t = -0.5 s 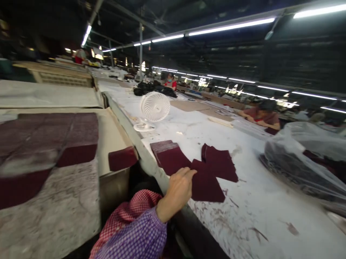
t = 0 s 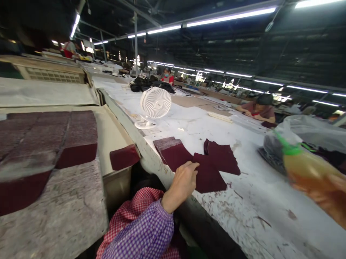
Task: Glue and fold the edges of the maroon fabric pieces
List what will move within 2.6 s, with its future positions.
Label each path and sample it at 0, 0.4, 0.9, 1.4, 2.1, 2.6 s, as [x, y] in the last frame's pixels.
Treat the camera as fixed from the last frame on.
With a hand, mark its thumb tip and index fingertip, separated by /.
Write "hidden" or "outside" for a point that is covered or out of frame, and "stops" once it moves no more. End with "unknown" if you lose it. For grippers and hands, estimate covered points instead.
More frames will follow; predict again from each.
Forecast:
glue squeeze bottle with green nozzle: [309, 170] [238, 166] [208, 148] [206, 147] stops
maroon fabric piece: [208, 175] [190, 168] [184, 164] stops
left hand: [196, 171]/[201, 165] [187, 173]/[184, 162] [178, 167]/[175, 160] stops
right hand: [306, 169]/[282, 161] [246, 163]/[233, 158] [210, 147]/[208, 142] [202, 149]/[207, 140] stops

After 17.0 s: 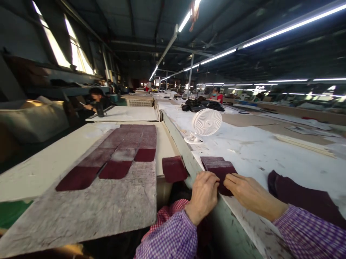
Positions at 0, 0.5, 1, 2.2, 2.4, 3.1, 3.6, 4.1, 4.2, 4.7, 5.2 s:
maroon fabric piece: [223, 180] [228, 180] [238, 183] [306, 181] [321, 180] outside stops
maroon fabric piece: hidden hidden hidden [232, 178] [232, 179] [271, 232] [270, 241] [273, 242] [271, 241] [271, 237] [269, 237]
left hand: [217, 183]/[222, 184] [213, 185]/[214, 180] [225, 177]/[230, 174] [220, 177]/[217, 177] [221, 174]/[218, 175] [266, 204]/[260, 196] [252, 198]/[248, 191] [268, 192]/[262, 198] [265, 201]/[261, 199] [253, 201]/[260, 202] [254, 201]/[260, 202]
right hand: [231, 185]/[226, 190] [233, 182]/[232, 184] [235, 181]/[233, 183] unknown

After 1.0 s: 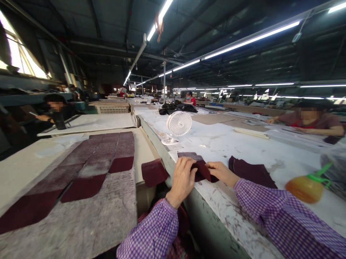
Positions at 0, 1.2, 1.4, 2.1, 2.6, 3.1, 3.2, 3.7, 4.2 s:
maroon fabric piece: [202, 170] [242, 158] [249, 156] [281, 176] stops
maroon fabric piece: hidden [202, 168] [202, 170] [228, 203] [228, 211] [231, 211] stops
left hand: [194, 168]/[198, 165] [193, 170]/[191, 170] [193, 166]/[191, 169] [222, 182]/[220, 177] [213, 181]/[212, 176] [224, 173]/[223, 179] [224, 180]/[223, 180] [218, 183]/[223, 183] [218, 184]/[223, 183]

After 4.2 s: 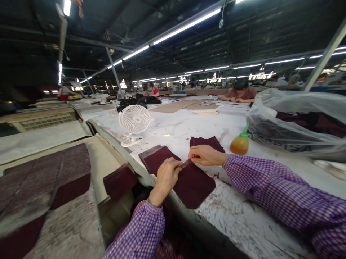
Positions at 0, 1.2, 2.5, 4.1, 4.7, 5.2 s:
maroon fabric piece: [194, 185] [194, 185] [197, 185] hidden [119, 182] [119, 182]
maroon fabric piece: [159, 158] [159, 158] [159, 158] [159, 158] [163, 164] [188, 183]
left hand: [180, 168]/[184, 165] [175, 171]/[178, 172] [167, 176]/[168, 180] unknown
right hand: [194, 159]/[192, 160] [191, 165]/[184, 167] [188, 169]/[170, 174] [161, 161]/[159, 158] [170, 146]/[165, 156] [189, 171]/[181, 155]

